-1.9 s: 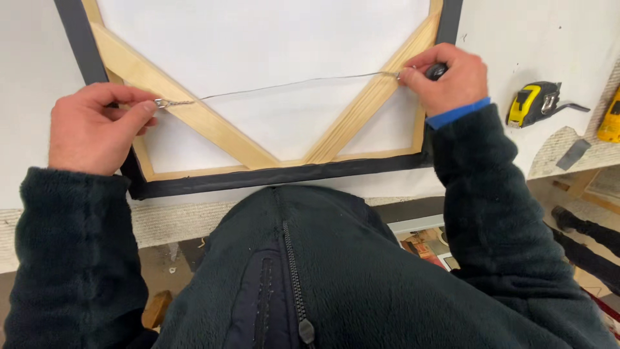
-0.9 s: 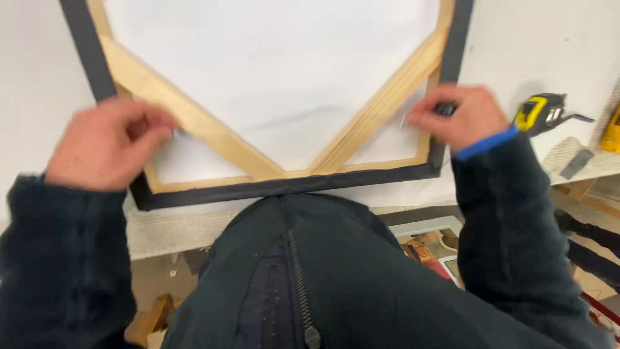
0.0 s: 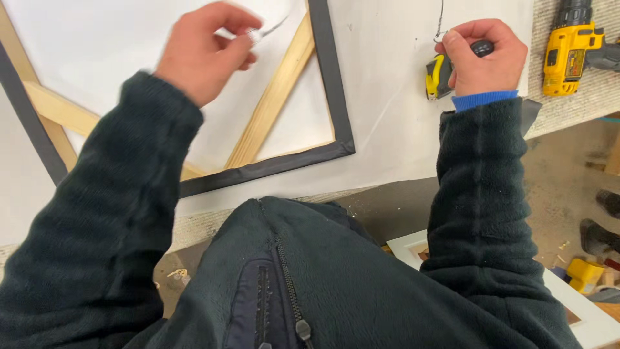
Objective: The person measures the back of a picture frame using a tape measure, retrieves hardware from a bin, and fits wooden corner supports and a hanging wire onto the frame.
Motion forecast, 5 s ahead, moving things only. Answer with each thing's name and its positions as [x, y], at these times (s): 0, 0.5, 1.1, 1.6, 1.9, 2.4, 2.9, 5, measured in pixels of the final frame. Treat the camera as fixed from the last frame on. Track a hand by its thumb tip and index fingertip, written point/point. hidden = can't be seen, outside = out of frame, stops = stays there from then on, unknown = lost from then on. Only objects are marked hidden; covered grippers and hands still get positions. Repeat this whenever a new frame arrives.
short hanging wire with D-rings: [442, 12] [292, 135] [264, 147] outside outside stops
black-handled awl: [481, 47] [437, 96] [384, 154] [525, 31] [462, 92] [373, 178] [344, 129] hidden
yellow and black tape measure: [439, 77] [439, 77] [439, 77] [439, 77] [444, 72] [352, 156] [320, 111] outside
left hand: [247, 40]/[260, 31] [180, 186]/[188, 180] [177, 219]/[184, 213] [351, 67]/[358, 57] [348, 154]/[351, 144] [328, 166]/[334, 142] [262, 207]/[260, 203] [79, 226]/[31, 159]
right hand: [449, 36]/[452, 39] [406, 90]/[408, 94] [354, 160]/[359, 158] [497, 4]/outside [427, 82]/[465, 69] [334, 179]/[375, 128] [291, 139]/[316, 76] unknown

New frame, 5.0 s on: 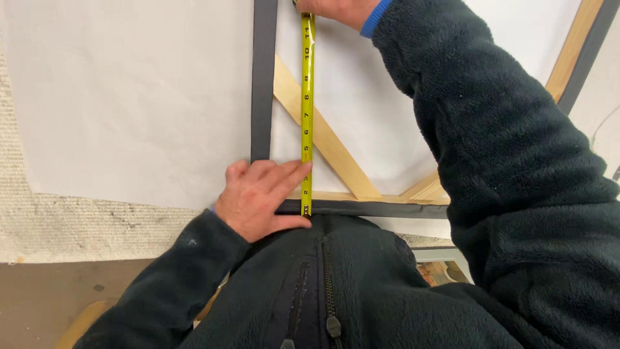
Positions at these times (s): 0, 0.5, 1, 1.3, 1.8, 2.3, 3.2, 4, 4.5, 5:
black-handled awl: hidden hidden hidden [584, 156] [540, 157] [579, 129] [615, 103] outside outside outside
yellow and black tape measure: [302, 4] outside outside outside outside [436, 19] [560, 93] outside stops
left hand: [312, 218]/[309, 155] [377, 72]/[352, 49] [407, 44]/[383, 40] [426, 46]/[407, 46] [414, 53]/[397, 54] [392, 70]/[376, 79] [460, 106]/[441, 110] outside/[613, 193] outside outside

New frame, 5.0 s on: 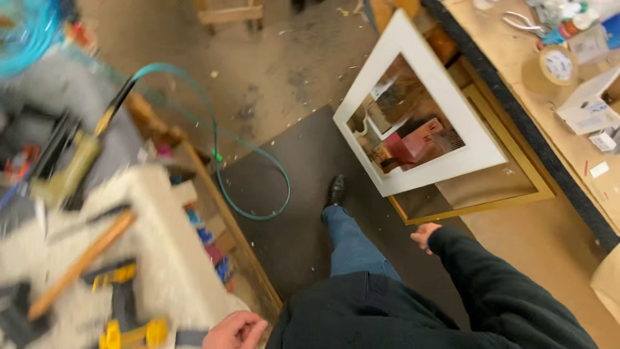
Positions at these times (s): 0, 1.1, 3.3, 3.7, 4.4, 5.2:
rubber mallet with wooden handle: [63, 281] [63, 281] [63, 281] outside [73, 281] [73, 281]
left hand: [258, 315]/[257, 325] outside unknown
right hand: [405, 238]/[414, 243] [330, 145]/[326, 156] [89, 265]/[89, 257] outside outside outside

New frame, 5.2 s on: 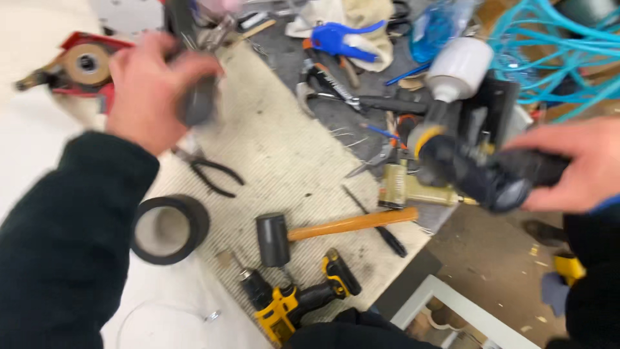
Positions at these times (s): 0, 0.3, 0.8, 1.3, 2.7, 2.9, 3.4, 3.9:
dark blue cordless drill: [480, 174] [367, 176] [327, 166] stops
black staple gun: [186, 48] [224, 52] [279, 58] [302, 57] [310, 79] stops
claw hammer with black grip: [354, 100] [354, 100] [354, 100] [209, 85] [246, 150] stops
red adhesive tape gun with brown roll: [85, 68] [85, 68] [95, 72] [56, 121] [32, 149] stops
silver packing tape dispenser with red handle: [131, 15] [131, 15] [131, 15] [131, 15] [46, 82] [48, 89] [31, 71] outside
long piece of hanging wire: [199, 76] [199, 76] [199, 76] [199, 76] [199, 76] outside outside hidden
right hand: [510, 185]/[504, 139] [401, 184]/[392, 154] [361, 123]/[369, 119] [240, 111]/[235, 78] [137, 65]/[135, 61] [134, 75]/[140, 72] unknown

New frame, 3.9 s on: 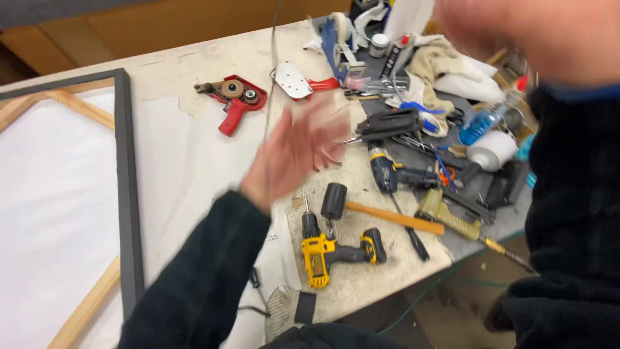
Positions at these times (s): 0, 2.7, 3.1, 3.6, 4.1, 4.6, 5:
long piece of hanging wire: [272, 87] outside outside [11, 296] hidden hidden hidden
left hand: [297, 117]/[324, 99] outside outside outside [42, 203]/[65, 182] outside [276, 320]/[278, 302]
right hand: [415, 34]/[457, 63] outside [165, 323]/[174, 335] [161, 260]/[160, 280] [566, 288]/[562, 285] outside outside

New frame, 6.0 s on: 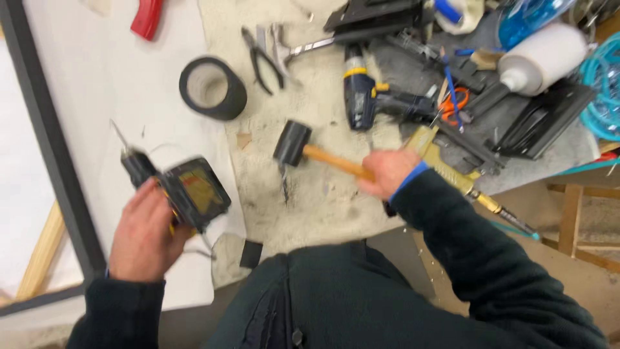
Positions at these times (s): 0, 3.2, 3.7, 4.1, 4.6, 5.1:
rubber mallet with wooden handle: [327, 158] hidden hidden hidden hidden outside
yellow cordless drill: [176, 194] hidden hidden hidden hidden outside
left hand: [189, 218]/[182, 187] outside unknown
right hand: [357, 178]/[376, 176] outside outside outside outside outside

